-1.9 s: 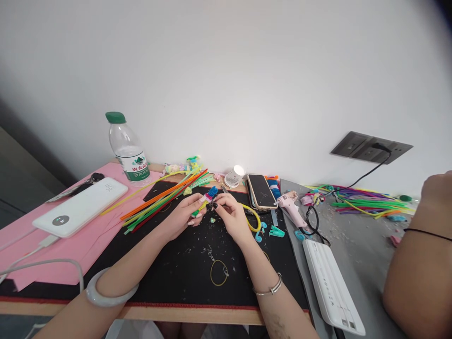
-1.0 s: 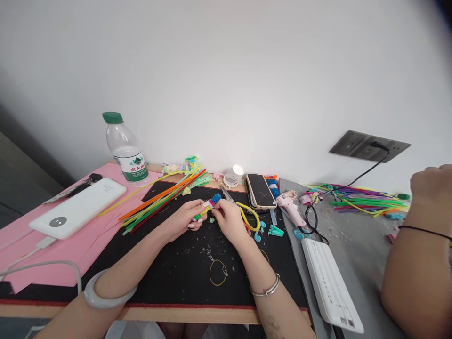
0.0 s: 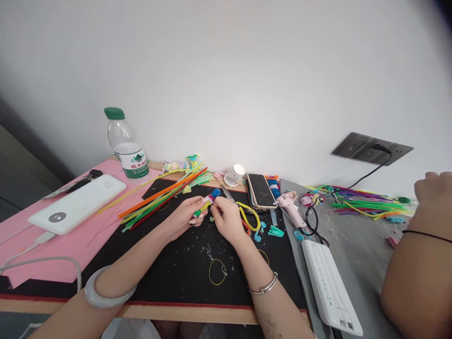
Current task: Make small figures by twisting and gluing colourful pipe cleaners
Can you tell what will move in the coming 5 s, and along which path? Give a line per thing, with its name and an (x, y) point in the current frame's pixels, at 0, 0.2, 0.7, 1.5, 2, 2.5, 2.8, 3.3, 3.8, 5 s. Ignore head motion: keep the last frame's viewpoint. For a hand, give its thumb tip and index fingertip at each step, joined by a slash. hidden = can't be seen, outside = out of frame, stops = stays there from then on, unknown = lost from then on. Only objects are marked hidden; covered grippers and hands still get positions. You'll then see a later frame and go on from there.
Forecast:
multicoloured pipe cleaner figure: (208, 202) (207, 203) (208, 203) (200, 197) (192, 191) (192, 190) (203, 199) (183, 187) (187, 188) (188, 189)
left hand: (208, 199)/(205, 209) (209, 199)/(205, 209) (210, 199)/(206, 209) (202, 195)/(198, 203) (195, 188)/(193, 194) (194, 188)/(192, 194) (205, 195)/(202, 203) (185, 183)/(183, 191) (189, 185)/(187, 192) (191, 186)/(189, 192)
right hand: (215, 207)/(217, 215) (214, 207)/(216, 215) (214, 207)/(216, 215) (231, 193)/(226, 198) (228, 196)/(227, 199) (236, 191)/(224, 189) (207, 211)/(208, 205) (238, 191)/(221, 195) (244, 191)/(236, 194) (221, 205)/(229, 201)

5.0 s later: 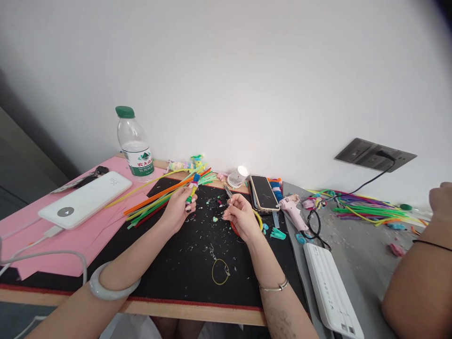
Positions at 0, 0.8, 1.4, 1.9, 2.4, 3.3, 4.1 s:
right hand: (226, 206)/(234, 202) (228, 200)/(228, 202) (227, 201)/(229, 193) (235, 195)/(230, 194) (240, 193)/(235, 206) (224, 204)/(220, 195) (230, 203)/(237, 210)

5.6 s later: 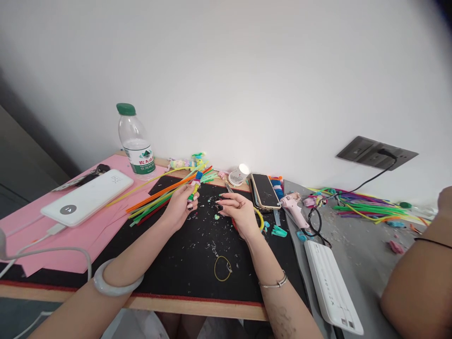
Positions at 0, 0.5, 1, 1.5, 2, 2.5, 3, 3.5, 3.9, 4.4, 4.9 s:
multicoloured pipe cleaner figure: (196, 186) (196, 186) (204, 191) (214, 204) (214, 204) (214, 198) (213, 197) (218, 190) (214, 195) (240, 182) (226, 189)
left hand: (198, 184)/(195, 190) (199, 183)/(196, 189) (206, 189)/(204, 195) (218, 201)/(215, 209) (219, 202)/(214, 210) (218, 201)/(216, 204) (216, 203)/(213, 181) (209, 191)/(208, 180) (206, 190)/(209, 179) (195, 185)/(195, 180) (209, 192)/(207, 190)
right hand: (221, 206)/(223, 195) (225, 202)/(229, 198) (226, 205)/(221, 201) (222, 203)/(222, 195) (220, 202)/(220, 197) (221, 202)/(219, 194) (226, 199)/(224, 196) (226, 200)/(229, 195) (217, 205)/(222, 199) (237, 193)/(242, 189) (227, 200)/(231, 192)

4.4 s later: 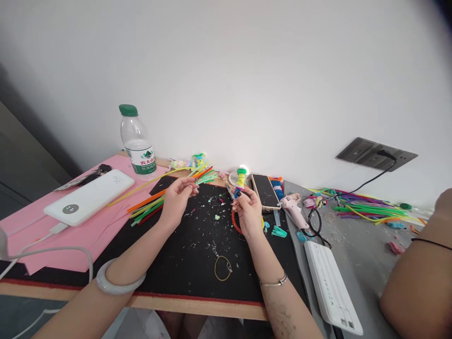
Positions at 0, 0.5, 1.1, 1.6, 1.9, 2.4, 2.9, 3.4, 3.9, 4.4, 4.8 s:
multicoloured pipe cleaner figure: (240, 183) (226, 189) (218, 193) (217, 194) (219, 194) (214, 196) (209, 192) (218, 205) (219, 208) (221, 206) (223, 208)
left hand: (195, 186)/(196, 181) (209, 192)/(208, 190) (212, 199)/(215, 200) (210, 200)/(216, 206) (213, 204)/(218, 207) (218, 203)/(219, 203) (215, 198)/(216, 197) (217, 211)/(218, 210) (217, 214)/(215, 216) (219, 212)/(218, 213) (222, 216)/(219, 218)
right hand: (237, 194)/(243, 190) (227, 200)/(231, 193) (219, 204)/(223, 197) (218, 206)/(226, 197) (219, 206)/(228, 199) (216, 209)/(226, 198) (221, 200)/(222, 196) (226, 198)/(225, 198) (224, 200)/(224, 199) (227, 197)/(226, 197) (229, 196)/(226, 198)

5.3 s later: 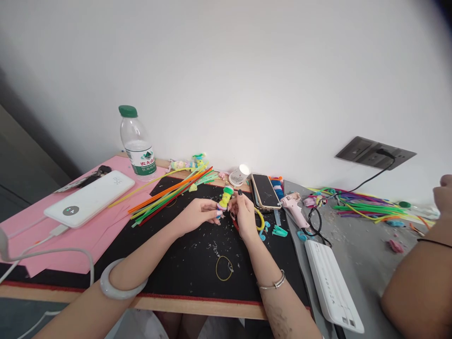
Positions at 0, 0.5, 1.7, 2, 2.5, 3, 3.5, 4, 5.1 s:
multicoloured pipe cleaner figure: (225, 202) (207, 182) (210, 195) (208, 194) (206, 192) (205, 191) (207, 193) (204, 192) (207, 190)
small light green pipe cleaner piece: (217, 217) (217, 217) (214, 209) (213, 207) (214, 204) (216, 203) (216, 205) hidden (210, 218)
left hand: (223, 213)/(225, 212) (211, 192)/(209, 186) (218, 206)/(212, 198) (215, 205)/(211, 197) (216, 204)/(211, 196) (215, 203)/(210, 195) (215, 206)/(211, 197) (215, 203)/(209, 195) (216, 200)/(209, 195)
right hand: (239, 192)/(229, 199) (235, 197)/(232, 203) (220, 209)/(215, 207) (219, 209)/(214, 205) (220, 206)/(216, 211) (222, 206)/(219, 207) (222, 207)/(219, 210) (226, 201)/(225, 203) (257, 194)/(253, 191)

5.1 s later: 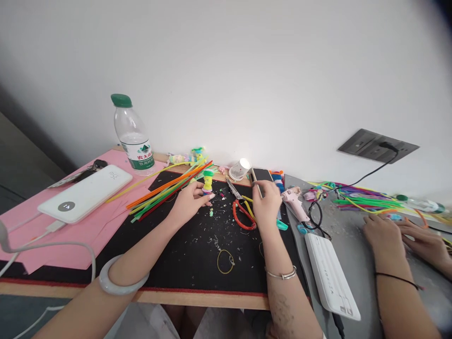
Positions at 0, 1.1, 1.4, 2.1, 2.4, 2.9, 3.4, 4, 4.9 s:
pink hot glue gun: (295, 202) (297, 182) (256, 187) (245, 191) (248, 190) (247, 190) (244, 192) (252, 186) (292, 196)
left hand: (216, 195)/(209, 190) (218, 198)/(210, 193) (219, 199)/(209, 194) (219, 201)/(209, 197) (219, 199)/(209, 196) (220, 198)/(211, 196) (219, 198)/(209, 195) (218, 195)/(211, 194) (210, 185)/(206, 187)
right hand: (258, 188)/(254, 185) (290, 189)/(295, 184) (250, 193)/(248, 192) (240, 196)/(240, 198) (241, 196)/(242, 199) (241, 196)/(242, 202) (238, 197)/(235, 191) (247, 192)/(245, 189) (292, 201)/(293, 193)

